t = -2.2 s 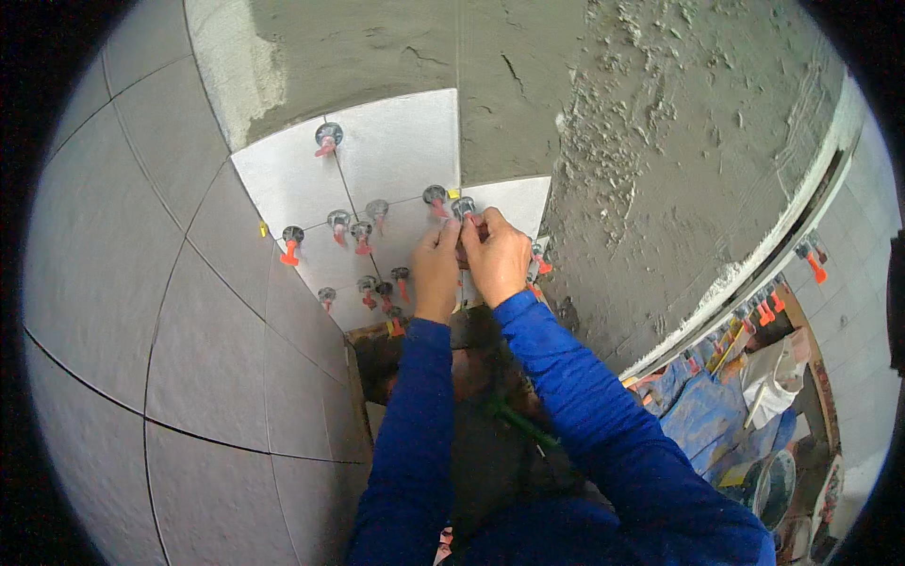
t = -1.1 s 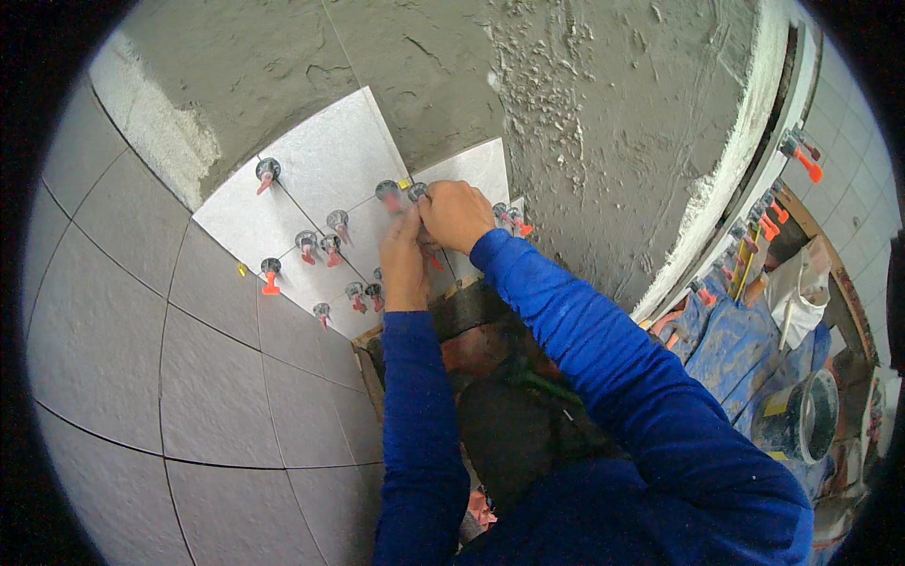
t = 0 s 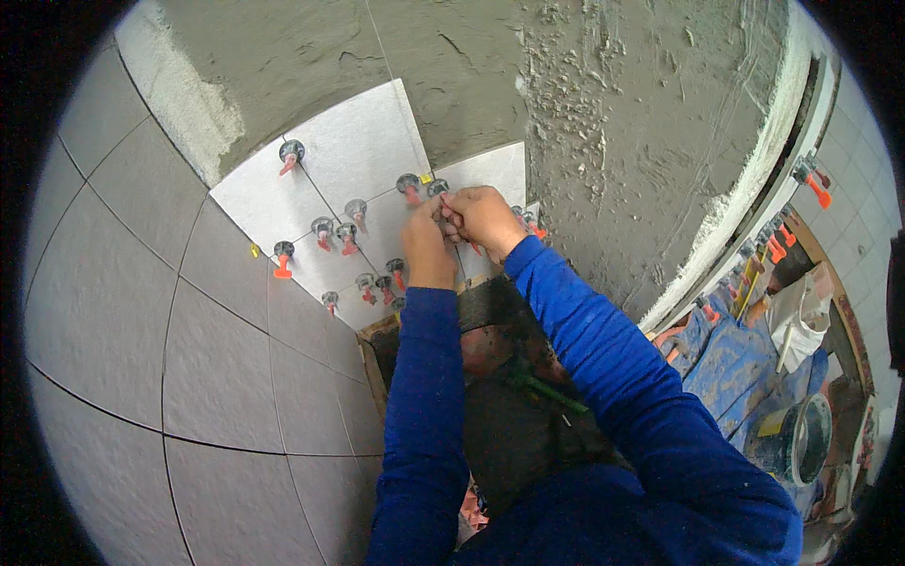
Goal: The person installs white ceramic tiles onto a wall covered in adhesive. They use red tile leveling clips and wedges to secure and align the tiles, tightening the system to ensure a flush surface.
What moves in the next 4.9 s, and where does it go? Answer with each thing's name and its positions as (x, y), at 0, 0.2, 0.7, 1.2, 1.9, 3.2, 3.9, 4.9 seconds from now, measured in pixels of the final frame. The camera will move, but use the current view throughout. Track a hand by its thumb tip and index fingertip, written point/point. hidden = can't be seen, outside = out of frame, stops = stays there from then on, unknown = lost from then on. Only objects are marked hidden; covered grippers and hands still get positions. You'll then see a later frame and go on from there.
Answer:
right hand: (444, 194)/(439, 213) (448, 196)/(441, 209) (449, 198)/(448, 206) (453, 198)/(454, 213) (450, 203)/(466, 209) (442, 198)/(450, 199) (442, 190)/(442, 212) (443, 190)/(443, 200)

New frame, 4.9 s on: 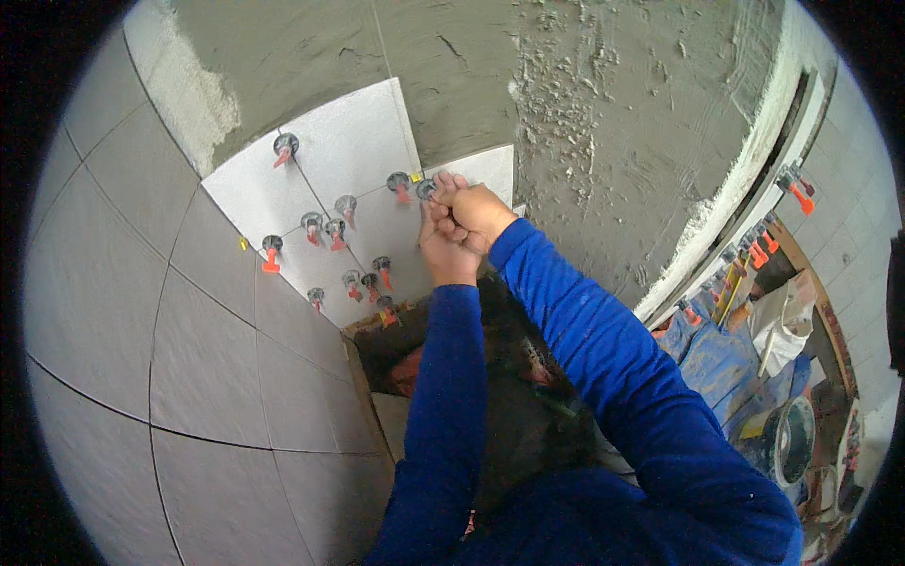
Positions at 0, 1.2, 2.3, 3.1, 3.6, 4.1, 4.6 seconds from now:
right hand: (432, 189)/(432, 199) (418, 200)/(418, 192) (477, 177)/(514, 145) (487, 170)/(511, 150) (428, 199)/(442, 184) (427, 197)/(439, 194) (417, 204)/(428, 211)

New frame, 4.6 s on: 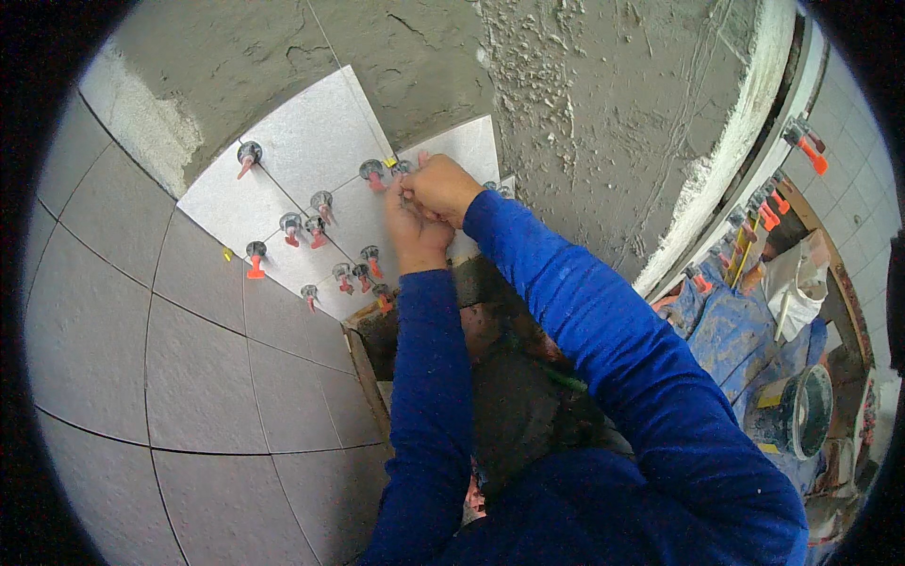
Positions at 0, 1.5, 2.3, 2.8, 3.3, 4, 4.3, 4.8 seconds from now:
left hand: (396, 183)/(419, 161) (396, 169)/(415, 154) (404, 168)/(411, 171) (405, 182)/(398, 171) (374, 163)/(376, 158) (388, 172)/(401, 168) (394, 169)/(405, 170) (407, 191)/(403, 196)
right hand: (400, 188)/(413, 193) (401, 179)/(419, 173) (448, 140)/(484, 123) (430, 158)/(459, 127) (443, 132)/(457, 130) (459, 152)/(484, 121) stops

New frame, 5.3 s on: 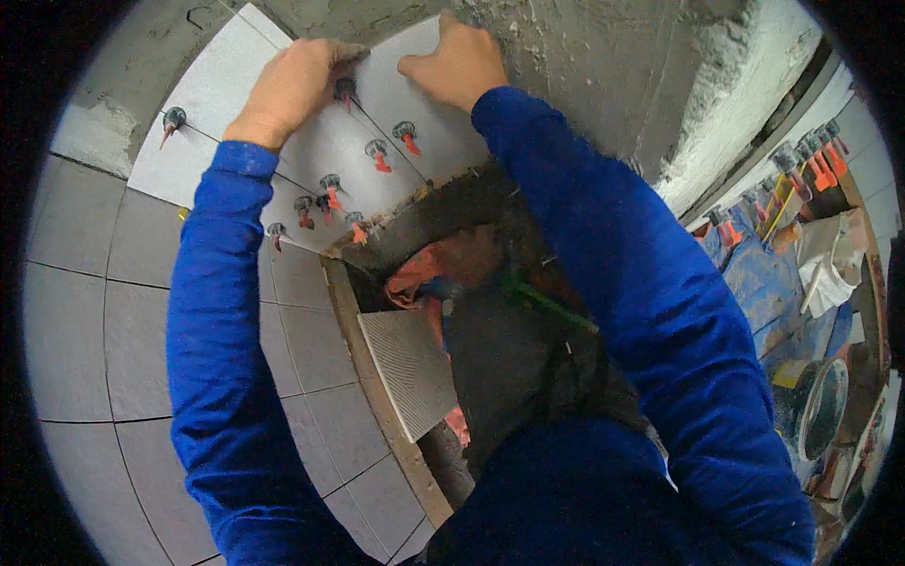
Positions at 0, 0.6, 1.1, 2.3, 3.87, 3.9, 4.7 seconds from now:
left hand: (334, 76)/(357, 51) (344, 113)/(354, 61) (338, 112)/(350, 75) (338, 109)/(355, 64) (351, 91)/(372, 93) (353, 91)/(372, 95) (340, 105)/(366, 70)
right hand: (405, 68)/(448, 28) (388, 74)/(423, 30) (357, 105)/(392, 62) (338, 109)/(356, 116) (422, 60)/(461, 17) (423, 60)/(460, 17) (420, 54)/(456, 12)

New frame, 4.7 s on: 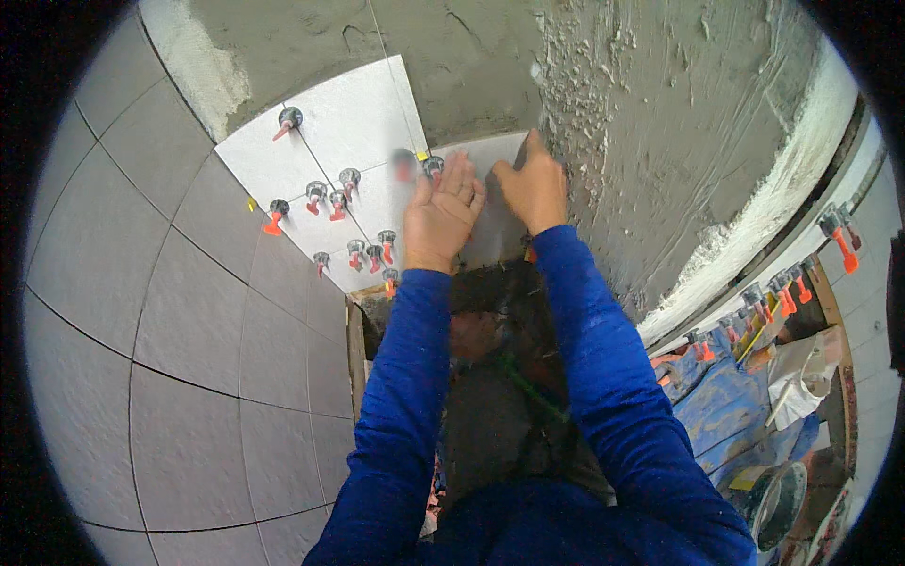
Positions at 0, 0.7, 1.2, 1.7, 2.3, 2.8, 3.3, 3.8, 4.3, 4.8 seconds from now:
left hand: (421, 174)/(452, 153) (428, 175)/(449, 155) (428, 172)/(451, 157) (421, 169)/(445, 158) (426, 169)/(434, 166) (415, 169)/(442, 164) (424, 169)/(457, 149) (429, 170)/(460, 153) (423, 194)/(423, 195) (425, 180)/(416, 194)
right hand: (501, 158)/(537, 129) (436, 181)/(447, 165) (435, 178)/(447, 175) (494, 148)/(526, 141) (495, 155)/(518, 144) (471, 162)/(500, 142) (436, 176)/(447, 162) (431, 182)/(440, 182) (499, 162)/(535, 140) (499, 159)/(527, 134)

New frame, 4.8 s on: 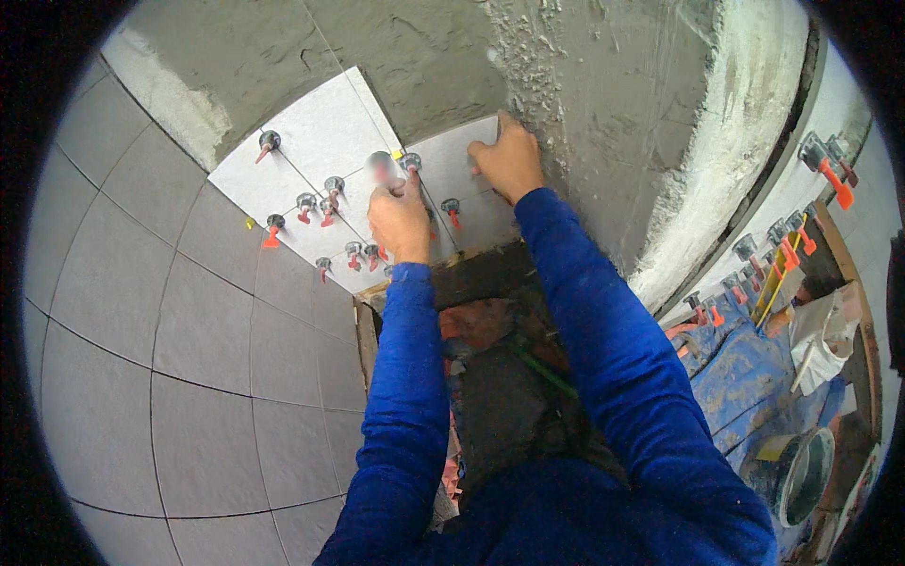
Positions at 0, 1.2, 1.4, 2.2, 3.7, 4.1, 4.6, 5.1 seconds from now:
left hand: (408, 177)/(403, 191) (399, 181)/(428, 183) (399, 168)/(429, 163) (485, 362)/(493, 369) (501, 372)/(499, 377) (531, 362)/(527, 359) stops
right hand: (475, 146)/(501, 117) (473, 148)/(502, 120) (476, 147)/(505, 117) (479, 143)/(500, 114) (634, 294)/(694, 301) (640, 261)/(665, 276) (694, 479)/(694, 483) (645, 509)/(646, 512)

